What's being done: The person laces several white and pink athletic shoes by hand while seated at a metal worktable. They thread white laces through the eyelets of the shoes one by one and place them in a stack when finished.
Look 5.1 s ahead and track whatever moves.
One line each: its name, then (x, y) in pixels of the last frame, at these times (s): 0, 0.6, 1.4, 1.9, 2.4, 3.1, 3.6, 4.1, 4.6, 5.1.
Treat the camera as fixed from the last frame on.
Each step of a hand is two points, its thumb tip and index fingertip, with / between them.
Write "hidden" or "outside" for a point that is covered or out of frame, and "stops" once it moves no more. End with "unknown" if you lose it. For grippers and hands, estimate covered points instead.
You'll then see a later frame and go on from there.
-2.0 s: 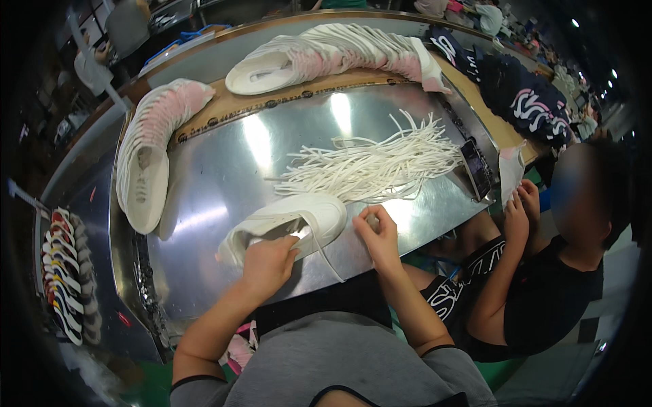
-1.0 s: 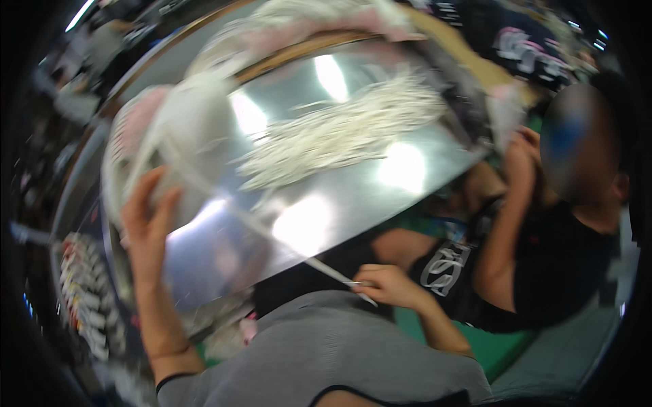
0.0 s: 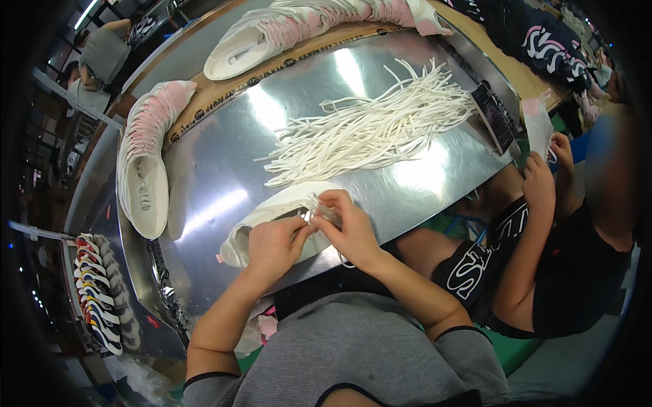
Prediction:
white and pink shoe upper: (287, 216) (298, 210) (304, 210) (308, 216) (310, 209) (298, 220) (294, 217) (300, 217) (309, 232) (310, 217)
white shoelace: (320, 214) (315, 216) (320, 216) (327, 226) (328, 224) (322, 262) (322, 241) (327, 245) (231, 231) (314, 235)
small lacing hook tool: (328, 214) (330, 231) hidden hidden hidden hidden (365, 210) (366, 212) (387, 219) (386, 201)
left hand: (313, 228)/(306, 228) (311, 227)/(304, 224) (321, 224)/(314, 225) (318, 224)/(309, 225) (310, 239)/(316, 219) (290, 255)/(301, 244) (304, 229)/(305, 228) (310, 230)/(310, 227) (133, 232)/(131, 231) (281, 219)/(278, 213)
right hand: (318, 217)/(321, 205) (330, 233)/(335, 226) (324, 238)/(329, 221) (336, 240)/(340, 226) (327, 233)/(330, 224) (331, 226)/(349, 198) (339, 218)/(357, 199) (343, 222)/(358, 207) (362, 229)/(372, 215) (366, 201)/(373, 195)

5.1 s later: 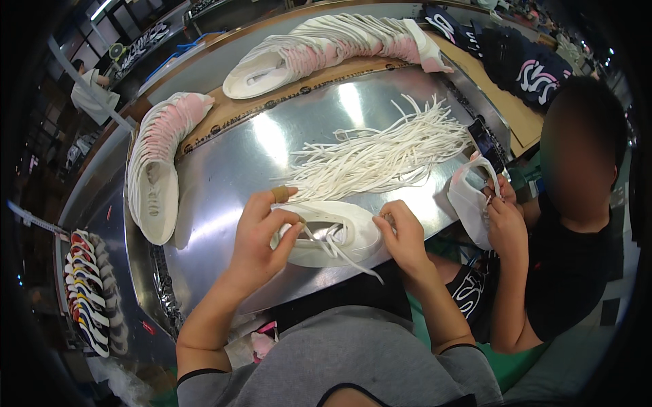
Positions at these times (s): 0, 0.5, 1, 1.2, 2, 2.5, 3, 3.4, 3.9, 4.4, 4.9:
white and pink shoe upper: (324, 232) (306, 231) (313, 235) (316, 237) (312, 243) (302, 239) (303, 243) (308, 243) (308, 242) (314, 250) (314, 250)
white shoelace: (332, 245) (338, 245) (335, 247) (335, 257) (339, 258) (331, 248) (332, 249) (328, 247) (327, 248) (332, 258) (321, 269)
small lacing hook tool: (390, 221) (359, 226) (344, 239) hidden hidden hidden hidden (338, 266) (338, 264) (354, 273) (333, 264)
left hand: (301, 231)/(300, 225) (309, 246)/(304, 237) (322, 239)/(318, 235) (321, 242)/(315, 236) (318, 256)/(320, 250) (309, 253)/(311, 241) (307, 268)/(306, 262) (313, 265)/(306, 256) (316, 270)/(309, 261) (321, 278)/(316, 271) (321, 284)/(319, 282)
right hand: (372, 221)/(379, 216) (339, 231)/(341, 223) (332, 244)/(341, 228) (340, 249)/(344, 239) (349, 239)/(347, 227) (335, 224)/(336, 212) (338, 222)/(339, 210) (337, 274)/(339, 260) (334, 269)/(336, 260) (342, 278)/(346, 268) (328, 272)/(321, 264)

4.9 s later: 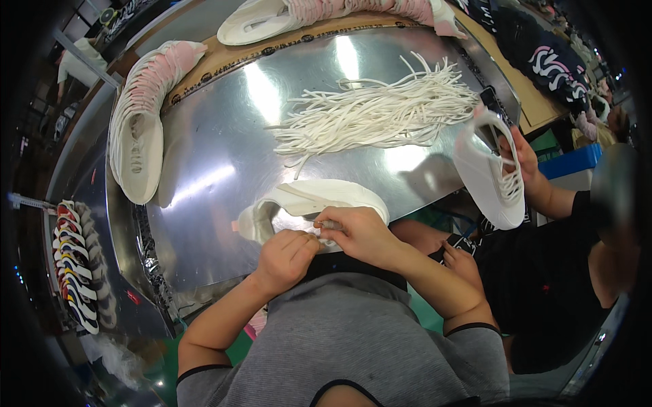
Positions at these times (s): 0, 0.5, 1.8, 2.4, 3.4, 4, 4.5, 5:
white and pink shoe upper: (311, 208) (318, 220) (313, 223) (316, 215) (320, 198) (327, 204) (293, 182) (305, 197)
white shoelace: (318, 230) (348, 218) (333, 237) (333, 222) (332, 208) (329, 199) (310, 188) (328, 222)
small lacing hook tool: (331, 225) (400, 166) (343, 228) (372, 210) hidden hidden (370, 279) (346, 275)
left hand: (317, 247)/(316, 245) (325, 255)/(320, 249) (321, 232)/(304, 209) (312, 221)/(304, 193) (323, 223)/(314, 215) (320, 219)/(310, 206) (304, 206)/(294, 202) (316, 229)/(311, 220)
right hand: (325, 233)/(318, 224) (369, 174)/(372, 159) (342, 233)/(345, 225) (359, 215)/(361, 203) (345, 221)/(353, 215) (344, 220)/(349, 211) (349, 285)/(341, 275) (332, 275)/(328, 270)

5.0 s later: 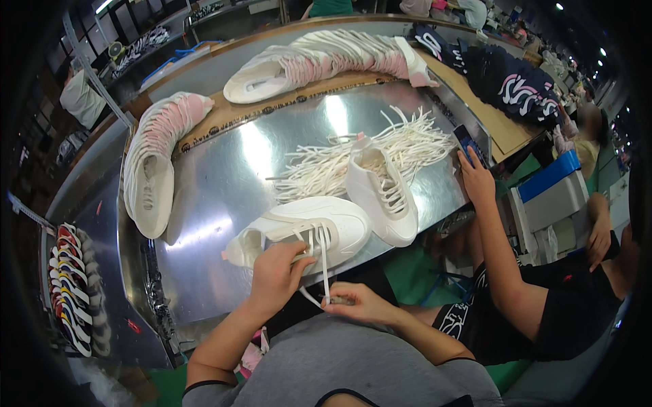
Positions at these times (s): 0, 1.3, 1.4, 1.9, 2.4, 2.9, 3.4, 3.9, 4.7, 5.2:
white and pink shoe upper: (301, 232) (302, 237) (304, 238) (303, 237) (302, 237) (301, 237) (301, 257) (290, 260) (296, 256) (296, 257)
white shoelace: (321, 254) (325, 241) (326, 241) (327, 242) (326, 245) (315, 253) (324, 255) (314, 265) stops
small lacing hook tool: (339, 300) (357, 263) (344, 269) (341, 264) (361, 240) (390, 206) (427, 157) (332, 239) (332, 257) (353, 247)
left hand: (311, 259)/(306, 250) (318, 260)/(305, 255) (319, 260)/(306, 256) (320, 262)/(306, 257) (320, 267)/(312, 261) (310, 273)/(308, 269) (312, 284)/(310, 277) (304, 269)/(289, 242) (310, 259)/(295, 240) (299, 263)/(292, 240)
right hand: (326, 301)/(322, 297) (352, 267)/(358, 252) (339, 269)/(342, 265) (336, 264)/(339, 263) (324, 257)/(330, 255) (329, 263)/(319, 252) (369, 185)/(364, 174) (316, 249)/(314, 247) (325, 261)/(329, 253) (335, 256)/(336, 243)

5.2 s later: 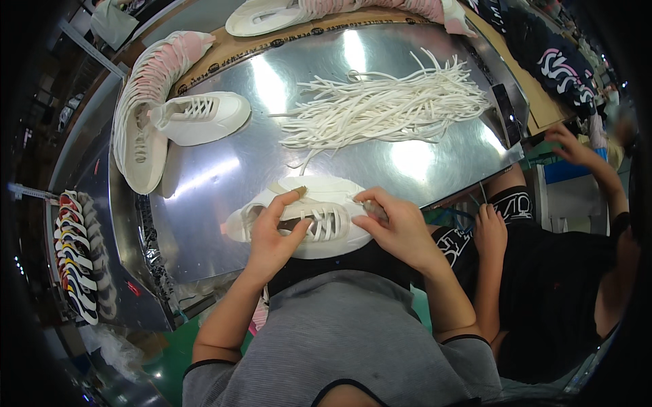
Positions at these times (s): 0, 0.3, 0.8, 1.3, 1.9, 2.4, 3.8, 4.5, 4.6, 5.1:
white and pink shoe upper: (304, 216) (306, 212) (311, 207) (319, 196) (308, 206) (319, 220) (305, 183) (298, 186) stops
white shoelace: (324, 223) (322, 222) (321, 215) (328, 213) (325, 220) (325, 248) (322, 192) stops
small lacing hook tool: (372, 209) (363, 193) (338, 220) (418, 179) (353, 201) hidden (360, 222) (338, 200) (338, 198) (335, 222)
left hand: (307, 222)/(300, 195) (312, 230)/(304, 199) (310, 212)/(308, 193) (306, 201)/(305, 179) (310, 205)/(307, 184) (304, 225)/(312, 197) (293, 217)/(285, 189) (310, 219)/(301, 205) (312, 220)/(302, 205) (306, 217)/(298, 204)
right hand: (350, 218)/(352, 203) (348, 191)/(349, 183) (322, 234)/(317, 230) (394, 181)/(388, 178) (343, 206)/(351, 200) (368, 219)/(354, 212) (342, 221)/(342, 217) (313, 202)/(312, 202) (314, 201)/(313, 202) (329, 226)/(332, 220)

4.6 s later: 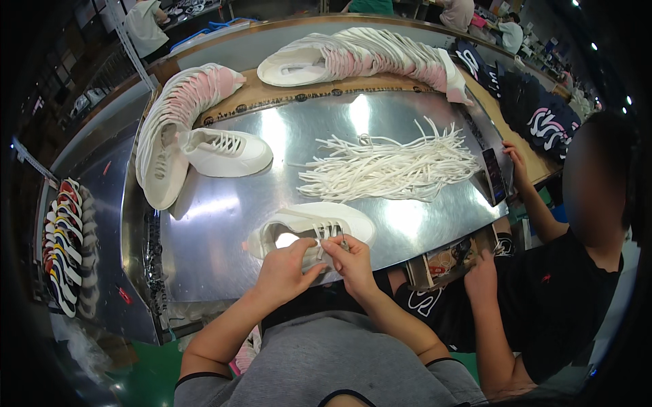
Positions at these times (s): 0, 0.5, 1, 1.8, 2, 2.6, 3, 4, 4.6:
white and pink shoe upper: (311, 230) (311, 233) (315, 237) (316, 254) (316, 254) (320, 250) (312, 257) (263, 138) (167, 174)
white shoelace: (327, 235) (327, 237) (325, 244) (327, 259) (328, 257) (332, 250) (334, 250) hidden hidden
small lacing hook tool: (344, 244) (339, 265) (342, 250) (347, 227) (356, 226) (358, 232) (349, 228) (294, 132) (299, 175)
white and pink shoe upper: (225, 152) (225, 152) (225, 152) (225, 152) (225, 152) (225, 152) (225, 152) (169, 167) hidden
left hand: (320, 260)/(313, 246) (315, 257)/(309, 246) (321, 275)/(324, 263) (299, 271)/(304, 272) (297, 270)/(295, 266) (314, 243)/(307, 242) (272, 286)/(275, 266) (203, 158)/(190, 143) (161, 146)/(162, 123)
right hand: (323, 245)/(322, 245) (334, 267)/(337, 263) (326, 264)/(330, 263) (342, 229)/(345, 222) (349, 227)/(351, 219) (344, 232)/(348, 220) (341, 233)/(340, 225) (280, 142)/(275, 136) (293, 178)/(288, 181)

